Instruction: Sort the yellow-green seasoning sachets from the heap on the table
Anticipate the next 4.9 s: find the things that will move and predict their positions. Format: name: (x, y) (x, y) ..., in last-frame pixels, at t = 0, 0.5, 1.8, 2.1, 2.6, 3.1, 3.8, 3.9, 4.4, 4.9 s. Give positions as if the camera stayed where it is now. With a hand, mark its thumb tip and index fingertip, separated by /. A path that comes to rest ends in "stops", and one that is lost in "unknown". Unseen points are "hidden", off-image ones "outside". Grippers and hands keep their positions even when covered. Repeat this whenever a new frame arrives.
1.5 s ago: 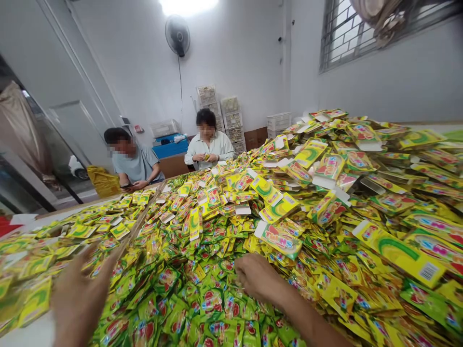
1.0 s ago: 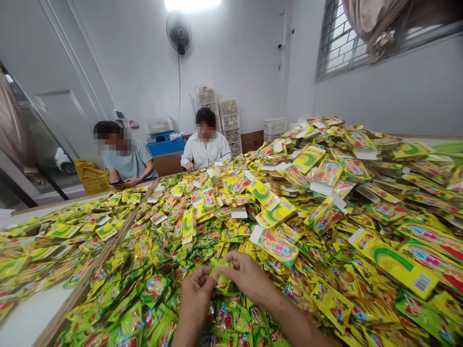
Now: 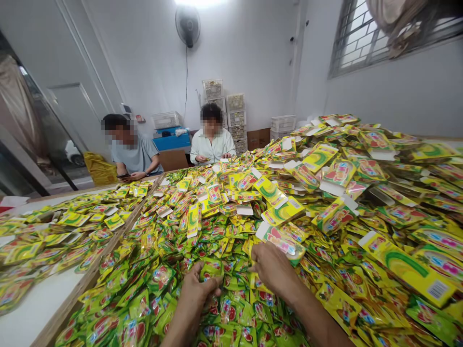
small bunch of green and yellow sachets: (211, 272) (220, 279) (222, 261) (217, 265) (235, 250) (237, 247) (233, 250) (239, 246) (239, 253) (239, 254)
yellow-green seasoning carton: (193, 220) (193, 220) (193, 220) (193, 220) (194, 216) (195, 217) (212, 278) (212, 276) (212, 281) (212, 282)
left hand: (226, 273)/(215, 268) (235, 288)/(226, 281) (218, 267)/(215, 267) (220, 266)/(214, 262) (203, 230)/(197, 222) (202, 218)/(180, 201) (216, 274)/(216, 271) (214, 269)/(215, 268) stops
right hand: (255, 268)/(254, 267) (232, 267)/(232, 264) (224, 255)/(234, 261) (220, 256)/(227, 265) (229, 244)/(230, 245) (232, 240)/(229, 237) (227, 252)/(227, 249) (232, 243)/(229, 240) (231, 256)/(227, 253) (235, 257)/(235, 255)

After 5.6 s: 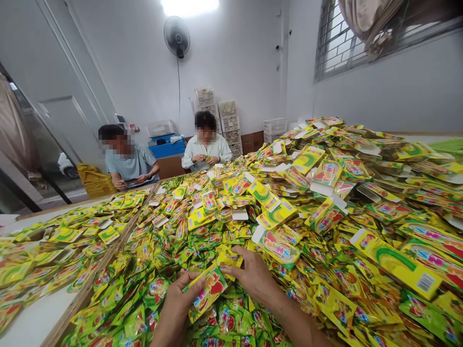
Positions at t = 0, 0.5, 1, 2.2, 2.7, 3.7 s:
left hand: (207, 277)/(204, 279) (214, 284)/(211, 284) (206, 275)/(206, 277) (205, 276)/(204, 274) (202, 274)/(200, 274) (204, 280)/(204, 275)
right hand: (224, 266)/(225, 259) (225, 256)/(232, 258) (225, 254)/(232, 253) (224, 266)/(222, 263) (204, 285)/(209, 288) (208, 284)/(209, 297)

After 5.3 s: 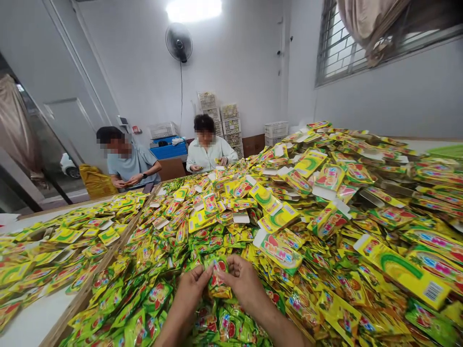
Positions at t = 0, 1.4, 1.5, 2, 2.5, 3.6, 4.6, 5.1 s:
small bunch of green and yellow sachets: (219, 277) (222, 293) (224, 285) (201, 276) (215, 285) (233, 254) (245, 247) (236, 263)
yellow-green seasoning carton: hidden hidden hidden hidden hidden (212, 213) (224, 264) (217, 271)
right hand: (216, 272)/(221, 271) (215, 277)/(229, 289) (217, 269)/(225, 280) (226, 275)/(218, 257) (217, 284)/(220, 275) (232, 250)/(230, 247) (245, 241)/(246, 238) (233, 262)/(231, 259)

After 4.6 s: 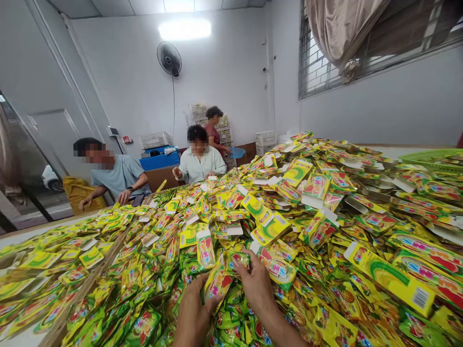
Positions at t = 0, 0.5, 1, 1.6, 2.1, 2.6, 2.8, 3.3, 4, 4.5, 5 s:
small bunch of green and yellow sachets: (238, 262) (229, 281) (218, 277) hidden hidden hidden hidden hidden hidden hidden hidden
yellow-green seasoning carton: (217, 282) (209, 291) (199, 303) (196, 314) (177, 279) hidden hidden hidden hidden hidden hidden
small bunch of green and yellow sachets: hidden hidden hidden hidden hidden hidden hidden hidden (225, 280) (251, 258) (230, 269)
right hand: (238, 256)/(239, 251) (226, 279)/(224, 276) (222, 275)/(218, 266) (201, 303)/(208, 318) (212, 284)/(211, 276) (199, 342)/(189, 308) (209, 334)/(197, 311) (218, 279)/(220, 282) (229, 265)/(227, 255) (254, 247)/(253, 248) (239, 257)/(237, 258)

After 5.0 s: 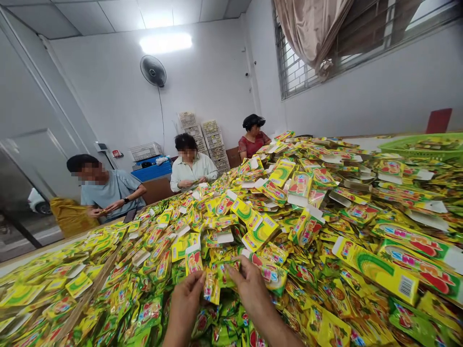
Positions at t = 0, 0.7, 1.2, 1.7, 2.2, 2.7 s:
yellow-green seasoning carton: (193, 262) (193, 262) (196, 271) (197, 333) (200, 339) (195, 338)
small bunch of green and yellow sachets: (220, 280) (209, 312) (221, 278) (222, 291) (214, 297) hidden
left hand: (207, 272)/(210, 278) (206, 293)/(205, 310) (201, 264)/(194, 266) (200, 314)/(198, 312) (201, 316)/(201, 314) (196, 311)/(198, 307)
right hand: (227, 266)/(227, 267) (212, 294)/(209, 296) (226, 268)/(225, 270) (223, 280)/(222, 281) (214, 295)/(211, 294) (207, 299)/(207, 300)

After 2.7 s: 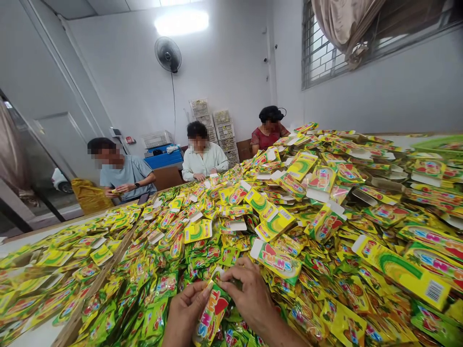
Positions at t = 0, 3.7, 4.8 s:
left hand: (214, 289)/(214, 286) (217, 304)/(218, 296) (203, 275)/(210, 270)
right hand: (223, 280)/(222, 281) (235, 296)/(224, 285) (241, 281)/(231, 275)

